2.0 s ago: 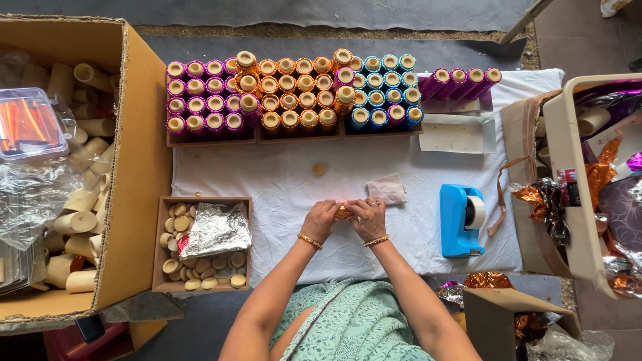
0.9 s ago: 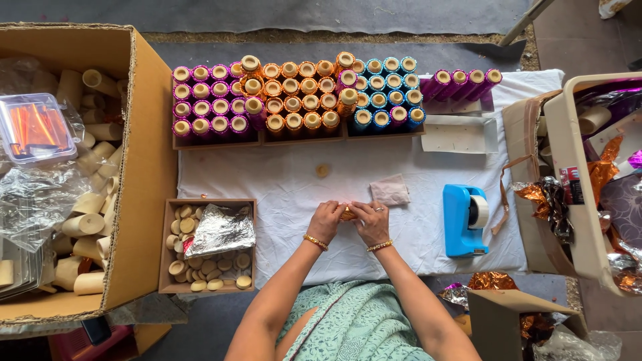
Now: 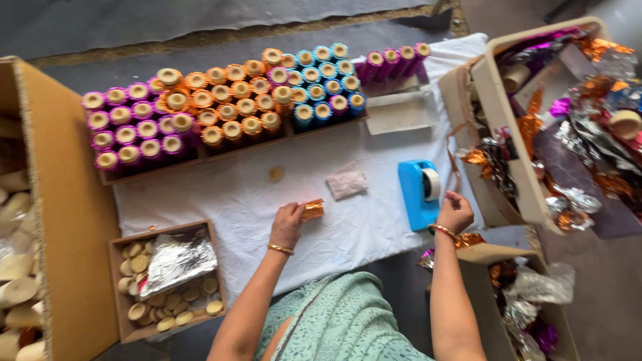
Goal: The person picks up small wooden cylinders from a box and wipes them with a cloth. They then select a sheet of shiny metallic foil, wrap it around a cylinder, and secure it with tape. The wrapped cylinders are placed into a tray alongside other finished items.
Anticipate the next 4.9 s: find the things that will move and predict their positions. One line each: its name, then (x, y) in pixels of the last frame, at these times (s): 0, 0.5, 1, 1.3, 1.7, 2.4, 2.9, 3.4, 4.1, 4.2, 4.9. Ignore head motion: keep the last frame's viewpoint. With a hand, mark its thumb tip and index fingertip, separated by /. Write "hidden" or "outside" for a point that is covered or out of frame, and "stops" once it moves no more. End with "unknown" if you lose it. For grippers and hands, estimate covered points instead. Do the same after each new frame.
orange foil-wrapped cylinder: (311, 210) (314, 207) (314, 206) (315, 206) (316, 207) (311, 209) (305, 213) (301, 213) (303, 208) (304, 207) (297, 207)
left hand: (303, 221)/(304, 204) (304, 219)/(306, 201) (304, 219)/(306, 201) (305, 219)/(306, 201) (306, 220)/(308, 202) (306, 220)/(306, 202) (303, 218)/(306, 204) (303, 217)/(305, 204) (305, 212)/(297, 200) (302, 209)/(295, 199) (298, 203)/(296, 189)
right hand: (448, 196)/(449, 192) (440, 212)/(441, 210) (440, 223)/(449, 218) (440, 224)/(460, 220) (439, 229)/(456, 221) (348, 233)/(344, 211) (314, 211)/(301, 191) (309, 202)/(302, 183) (306, 216)/(291, 197) (302, 217)/(292, 198) (305, 217)/(302, 195)

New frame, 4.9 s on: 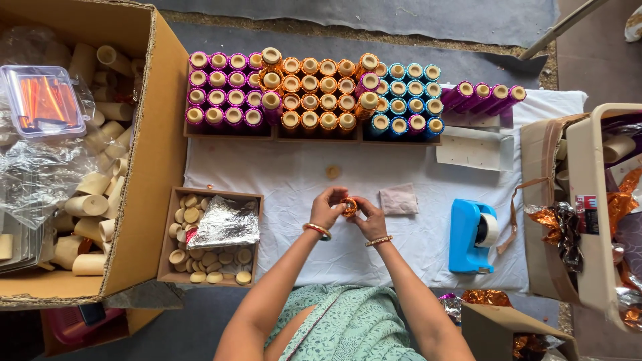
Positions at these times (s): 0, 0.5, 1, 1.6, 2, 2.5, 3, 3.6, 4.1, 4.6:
orange foil-wrapped cylinder: (348, 208) (354, 207) (398, 158) (398, 153) (400, 148) stops
small round wooden cap: (333, 171) (333, 171) (333, 171) (333, 171) (333, 171) (333, 171) (327, 191) (343, 204) (340, 202) hidden
pale pink cloth: (398, 201) (398, 201) (398, 201) (398, 201) (398, 201) (398, 201) (398, 201) (395, 198) (390, 206) (363, 196)
left hand: (346, 204)/(347, 190) (343, 204)/(340, 191) (318, 236)/(314, 208) (318, 238)/(314, 209) (318, 237)/(314, 209) (319, 234)/(318, 221) (317, 289)/(332, 276) (325, 256)/(326, 253) (346, 208)/(349, 200) (374, 209)/(371, 202)
right hand: (347, 219)/(351, 197) (351, 216)/(356, 196) (389, 166)/(403, 149) (391, 162)/(406, 147) (390, 166)/(414, 147) (380, 192)/(384, 173) (332, 198)/(319, 190) (385, 213)/(383, 181) (392, 214)/(387, 206) (367, 195)/(365, 202)

